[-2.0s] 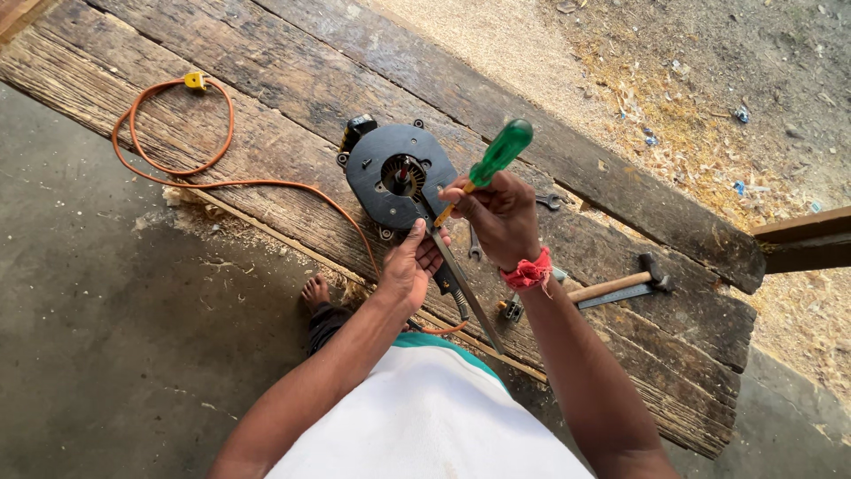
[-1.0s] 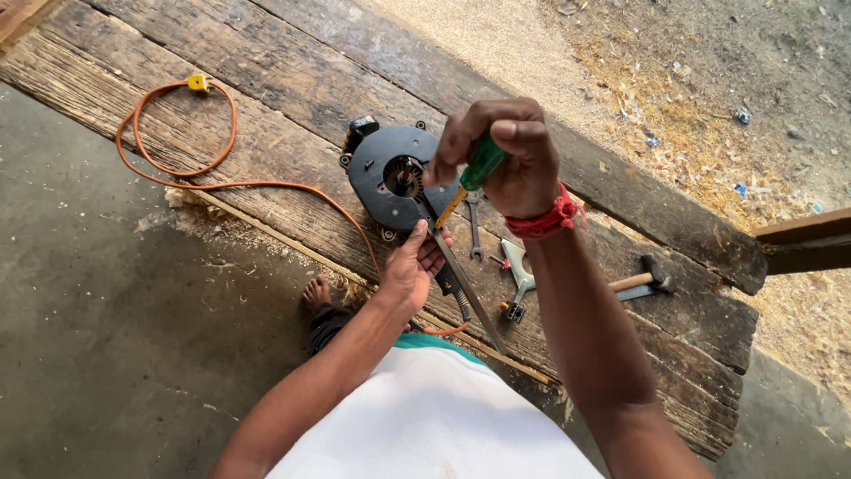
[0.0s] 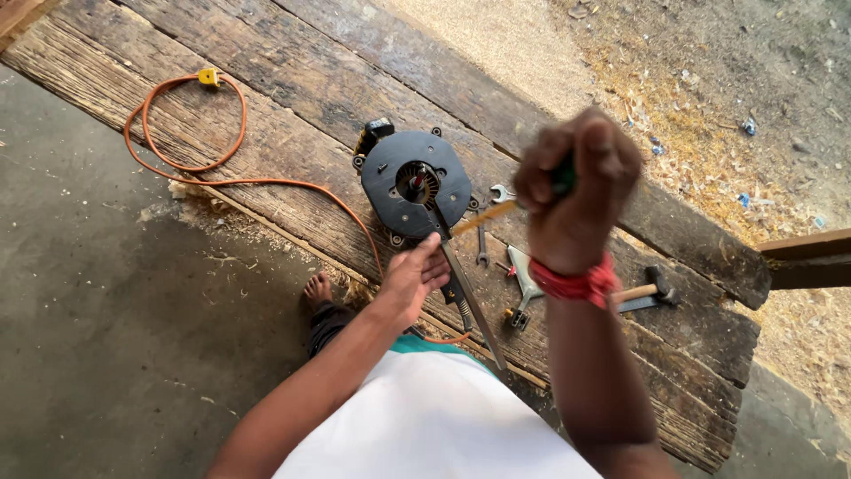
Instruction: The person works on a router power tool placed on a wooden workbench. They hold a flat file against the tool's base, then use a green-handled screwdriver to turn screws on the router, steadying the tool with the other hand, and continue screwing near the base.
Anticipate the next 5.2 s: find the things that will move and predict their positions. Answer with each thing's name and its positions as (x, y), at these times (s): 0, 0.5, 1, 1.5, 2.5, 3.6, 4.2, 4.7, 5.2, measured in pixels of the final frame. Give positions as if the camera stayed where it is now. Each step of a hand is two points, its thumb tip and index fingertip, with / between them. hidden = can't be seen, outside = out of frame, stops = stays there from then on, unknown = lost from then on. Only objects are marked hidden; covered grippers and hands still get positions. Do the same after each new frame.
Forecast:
green-handled screwdriver: (516, 204) (537, 281) (554, 301) (552, 307) (535, 273) (503, 199) (499, 198) (505, 190) (512, 174)
left hand: (435, 239)/(443, 253) (383, 174)/(371, 161) (424, 216)/(427, 215) (426, 223)/(430, 219) (415, 233)/(423, 217) (435, 238)/(434, 224) (437, 236)/(435, 223) (437, 227)/(433, 222) (439, 225)/(432, 219)
right hand: (601, 132)/(558, 171) (564, 217)/(546, 244) (594, 245)/(572, 268) (586, 254)/(565, 276) (596, 218)/(562, 239) (581, 137)/(537, 166) (577, 139)/(531, 163) (589, 123)/(540, 145) (602, 97)/(550, 121)

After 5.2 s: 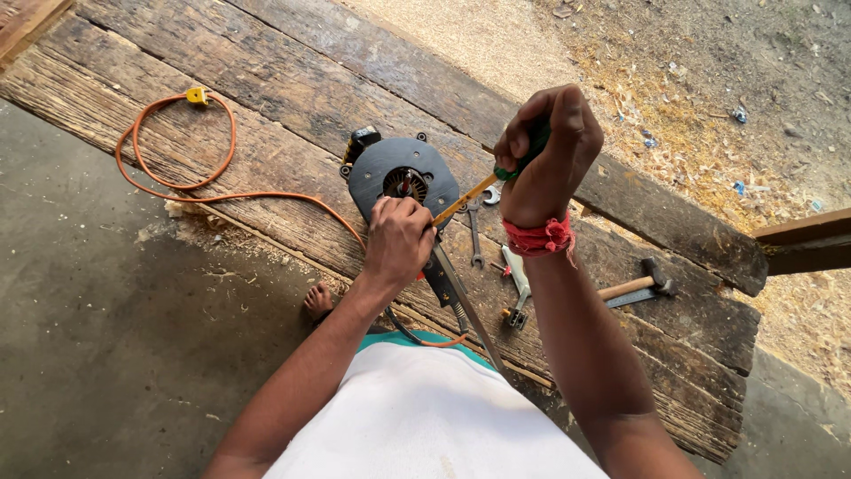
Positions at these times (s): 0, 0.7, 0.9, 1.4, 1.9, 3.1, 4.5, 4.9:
green-handled screwdriver: (499, 174) (492, 182) (478, 180) (463, 180) (463, 190) (456, 182) (451, 184) (458, 176)
right hand: (581, 94)/(533, 120) (565, 103)/(520, 130) (541, 120)/(486, 127) (509, 136)/(465, 119) (515, 140)/(467, 151) (525, 115)/(455, 107) (478, 155)/(461, 129) (492, 134)/(459, 112)

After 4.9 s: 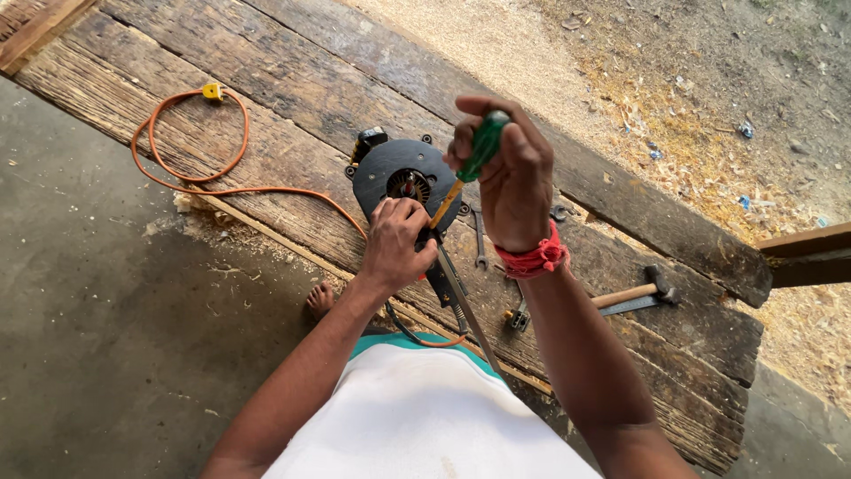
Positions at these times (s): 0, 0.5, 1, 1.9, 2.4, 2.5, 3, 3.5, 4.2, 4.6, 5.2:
right hand: (501, 132)/(469, 110) (485, 139)/(452, 122) (518, 105)/(469, 104) (519, 93)/(466, 108) (534, 92)/(474, 101) (547, 91)/(474, 100) (525, 106)/(474, 113) (507, 128)/(492, 113) (481, 139)/(489, 119) (494, 129)/(479, 106) (493, 125)/(458, 111)

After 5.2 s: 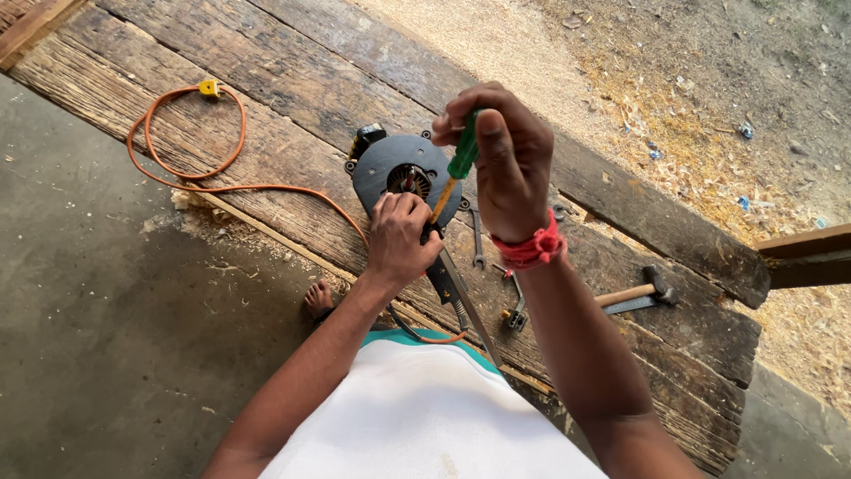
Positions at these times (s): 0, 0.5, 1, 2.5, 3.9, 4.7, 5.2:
green-handled screwdriver: (457, 169) (467, 158) (448, 174) (444, 144) (446, 145) (439, 153) (437, 137)
left hand: (433, 232)/(423, 219) (435, 252)/(423, 223) stops
right hand: (491, 124)/(455, 110) (495, 92)/(470, 132) (468, 78)/(452, 130) (437, 82)/(438, 133) (452, 60)/(450, 116) (427, 68)/(451, 120) (412, 58)/(428, 105)

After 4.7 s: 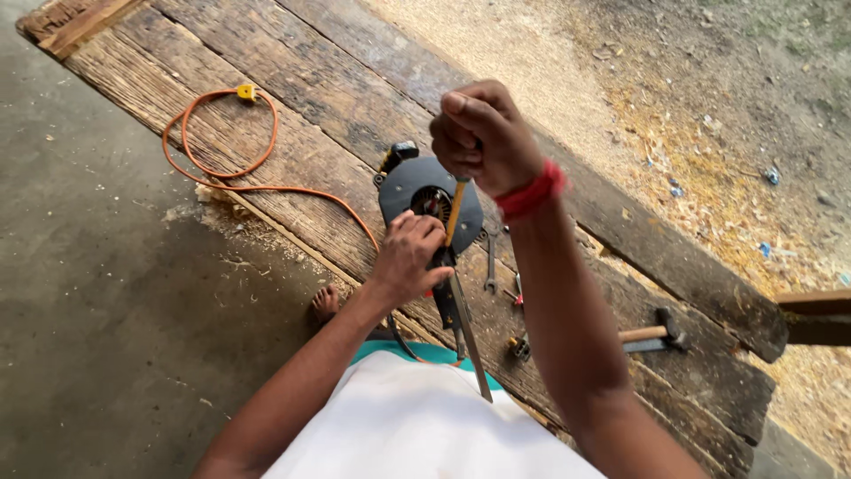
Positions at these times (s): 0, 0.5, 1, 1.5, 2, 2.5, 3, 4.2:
green-handled screwdriver: (463, 178) (462, 163) (465, 216) (478, 178) (479, 173) (478, 187) (459, 202) (456, 195)
right hand: (460, 96)/(478, 147) (447, 86)/(457, 131) (508, 96)/(486, 150) (478, 91)/(495, 139) (472, 104)/(488, 149) (501, 93)/(475, 139) (472, 104)/(472, 164) (461, 117)/(438, 157)

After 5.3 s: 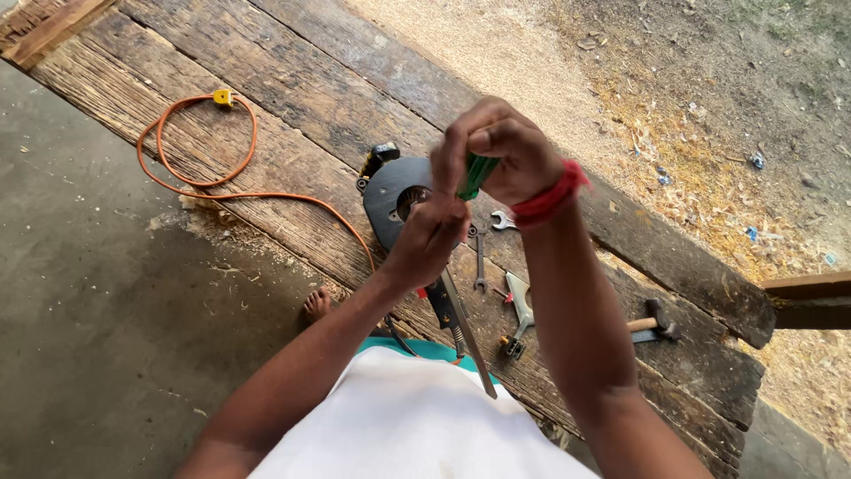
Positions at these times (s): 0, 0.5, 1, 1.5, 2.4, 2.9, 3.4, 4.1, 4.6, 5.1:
green-handled screwdriver: (468, 189) (461, 172) (486, 223) (515, 206) (490, 226) (526, 226) (535, 223) (530, 219) (551, 228) (542, 224)
router power tool with orange cord: (414, 205) (414, 205) (421, 208) (434, 208) (452, 206) (471, 216) (475, 220) stops
flat metal file: (465, 325) (465, 325) (474, 316) (474, 318) (431, 332) (448, 349) (452, 354) (449, 359) (443, 357) (442, 363)
left hand: (463, 204)/(460, 222) (453, 185)/(455, 218) (480, 268)/(455, 236) (467, 252)/(450, 252) (435, 257)/(412, 246) (479, 268)/(479, 278) (483, 270)/(476, 287) (483, 274)/(479, 292) stops
right hand: (479, 129)/(472, 179) (443, 140)/(445, 128) (541, 207)/(564, 186) (530, 215)/(528, 191) (532, 224)/(533, 208) (553, 232)/(539, 226) (590, 219)/(571, 200) (567, 218)/(545, 206) (573, 226)/(564, 219) (597, 218)/(574, 204)

